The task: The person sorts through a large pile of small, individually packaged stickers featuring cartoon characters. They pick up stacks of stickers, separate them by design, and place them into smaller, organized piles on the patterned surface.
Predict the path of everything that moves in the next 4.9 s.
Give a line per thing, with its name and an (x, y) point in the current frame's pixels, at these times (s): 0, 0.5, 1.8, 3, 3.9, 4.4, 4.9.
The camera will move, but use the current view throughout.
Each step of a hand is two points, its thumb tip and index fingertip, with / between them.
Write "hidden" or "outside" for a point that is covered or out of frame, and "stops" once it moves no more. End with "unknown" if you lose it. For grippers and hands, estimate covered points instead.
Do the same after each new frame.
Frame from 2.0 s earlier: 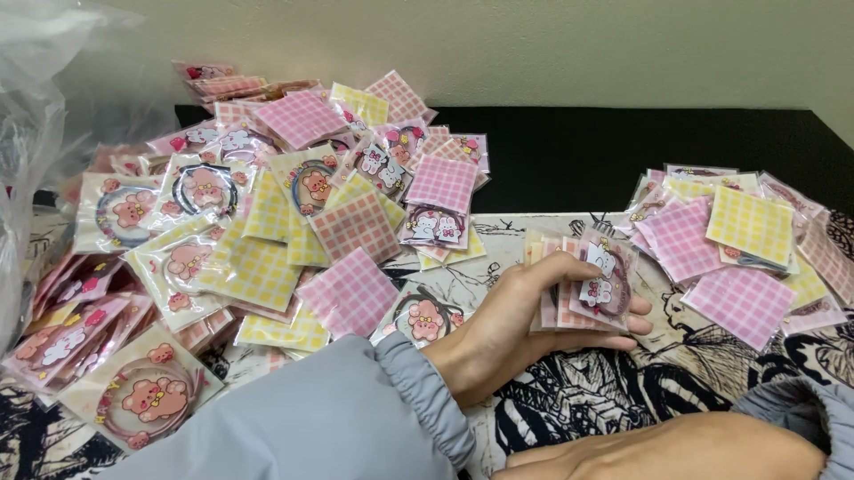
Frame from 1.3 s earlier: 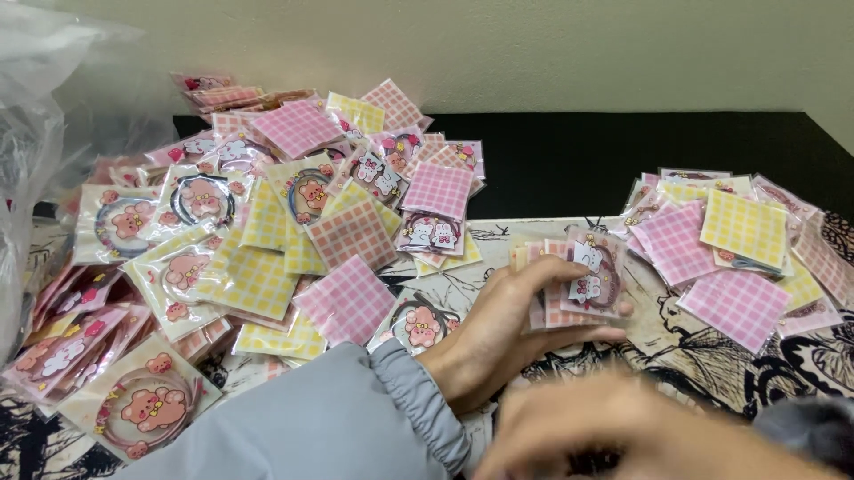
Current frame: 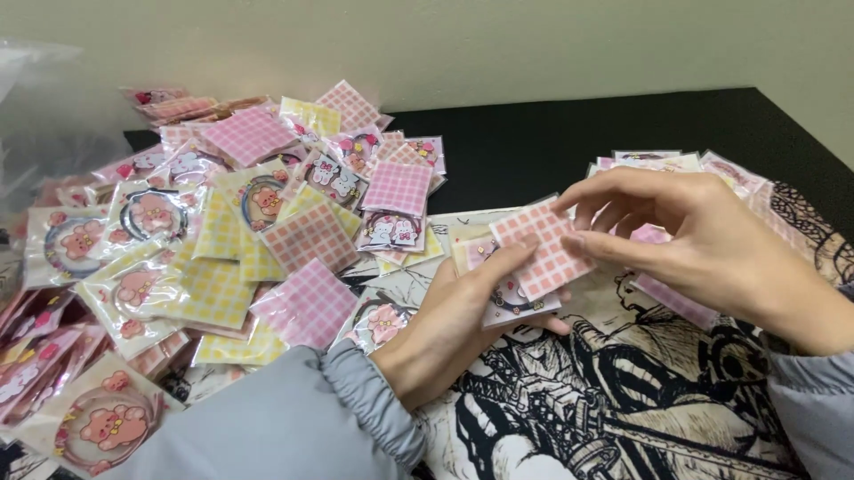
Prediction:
orange checkered sticker packet: (542, 247) (594, 204) (672, 202) (672, 202) hidden hidden hidden
pink bunny sticker packet with dark ring: (514, 293) (551, 287) (508, 268) (716, 204) stops
cream bear sticker packet: hidden hidden hidden (540, 264) (566, 261) (698, 200) (687, 192)
cream bear sticker packet: hidden hidden hidden (499, 269) (516, 281) (522, 285) (531, 296)
left hand: (533, 246)/(555, 245) (520, 262)/(562, 266) (521, 247)/(547, 260) (538, 263)/(569, 275) (552, 267)/(589, 290) (548, 272)/(583, 278) (582, 302)/(600, 306)
right hand: (576, 246)/(552, 210) (626, 207)/(613, 159) (527, 323)/(515, 227) (558, 347)/(536, 271) (577, 277)/(562, 240) (722, 184)/(704, 153) (590, 287)/(554, 264)

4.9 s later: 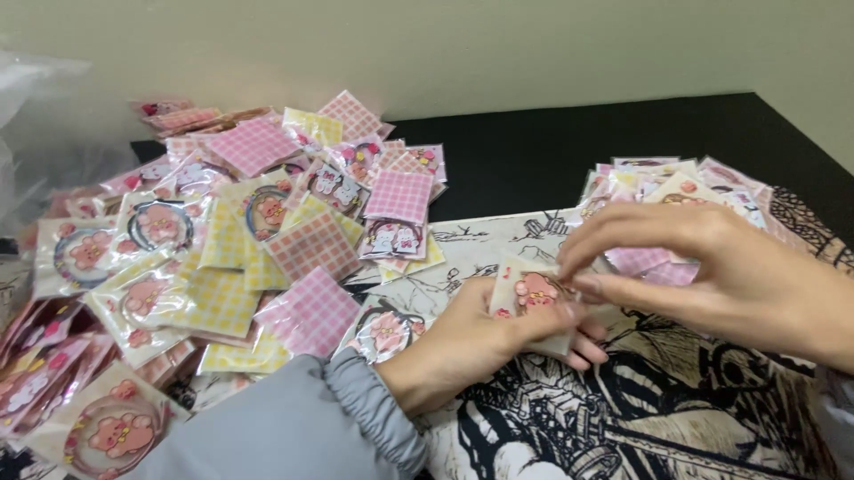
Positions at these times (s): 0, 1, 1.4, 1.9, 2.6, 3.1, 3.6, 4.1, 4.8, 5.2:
cream bear sticker packet: (534, 304) (674, 214) (659, 243) stops
stack of pink and yellow sticker packets: (396, 213) (396, 213) (396, 213) (396, 213) (415, 223) (419, 204) (405, 202) (467, 171) (558, 243) (541, 248)
cream bear sticker packet with black ring: (384, 333) (384, 333) (384, 333) (384, 333) (414, 333) (421, 293) (425, 285) (407, 290) (402, 267) (402, 267)
left hand: (584, 309)/(603, 313) (570, 319)/(594, 298) (525, 337)/(538, 333) (374, 237)/(367, 199) (438, 334)/(391, 172) (427, 277)/(413, 202) (433, 278)/(413, 153) (414, 282)/(391, 181) (515, 232)/(550, 262) (548, 258)/(557, 250)
right hand: (592, 295)/(556, 272) (713, 203)/(714, 156) (531, 280)/(526, 218) (429, 208)/(452, 164) (407, 268)/(403, 164) (408, 225)/(423, 161) (394, 236)/(394, 178) (456, 193)/(475, 122) (538, 291)/(569, 197) (513, 307)/(584, 163)

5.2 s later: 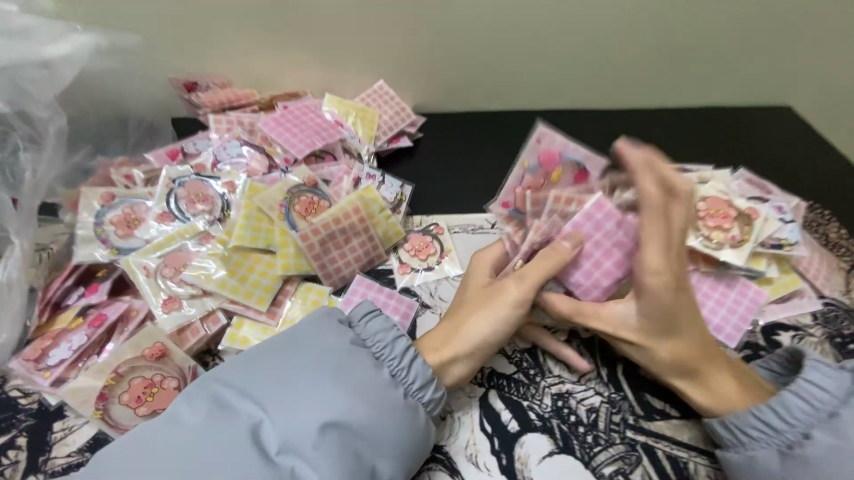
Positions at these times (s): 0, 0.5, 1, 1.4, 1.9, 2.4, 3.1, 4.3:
stack of pink and yellow sticker packets: (574, 233) (548, 238) (536, 247) (555, 275) (554, 291) (550, 280) (553, 286) (558, 299)
left hand: (578, 246)/(584, 241) (582, 247)/(589, 226) (560, 235)/(564, 220) (586, 283)/(596, 251) (591, 278)/(592, 257) (585, 267)/(583, 264) (588, 275)/(582, 249) (617, 284)/(610, 257)
right hand: (535, 295)/(624, 150) (539, 306)/(578, 179) (518, 331)/(556, 190) (527, 325)/(557, 220) (526, 334)/(547, 223) (511, 383)/(537, 222) (519, 347)/(539, 227) (536, 333)/(550, 233)

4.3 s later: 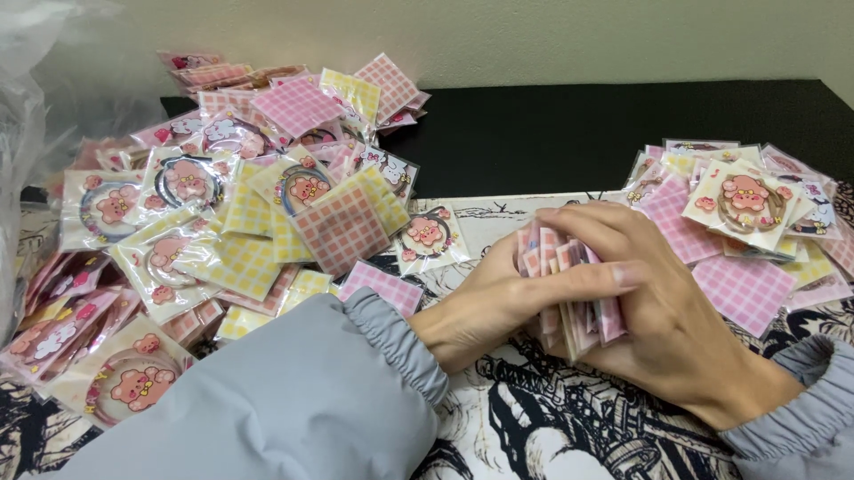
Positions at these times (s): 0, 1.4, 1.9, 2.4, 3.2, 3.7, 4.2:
stack of pink and yellow sticker packets: (567, 289) (564, 261) (569, 264) (573, 262) (566, 244) (542, 240) (545, 250)
left hand: (629, 273)/(621, 245) (600, 234)/(587, 215) (614, 257)/(592, 217) (610, 247)/(603, 219) (589, 220)/(620, 229) (562, 208)/(592, 224) (585, 227)/(593, 254)
right hand: (541, 325)/(557, 220) (539, 331)/(572, 193) (544, 336)/(563, 198) (544, 321)/(568, 196) (556, 322)/(596, 176) outside/(750, 470) unknown

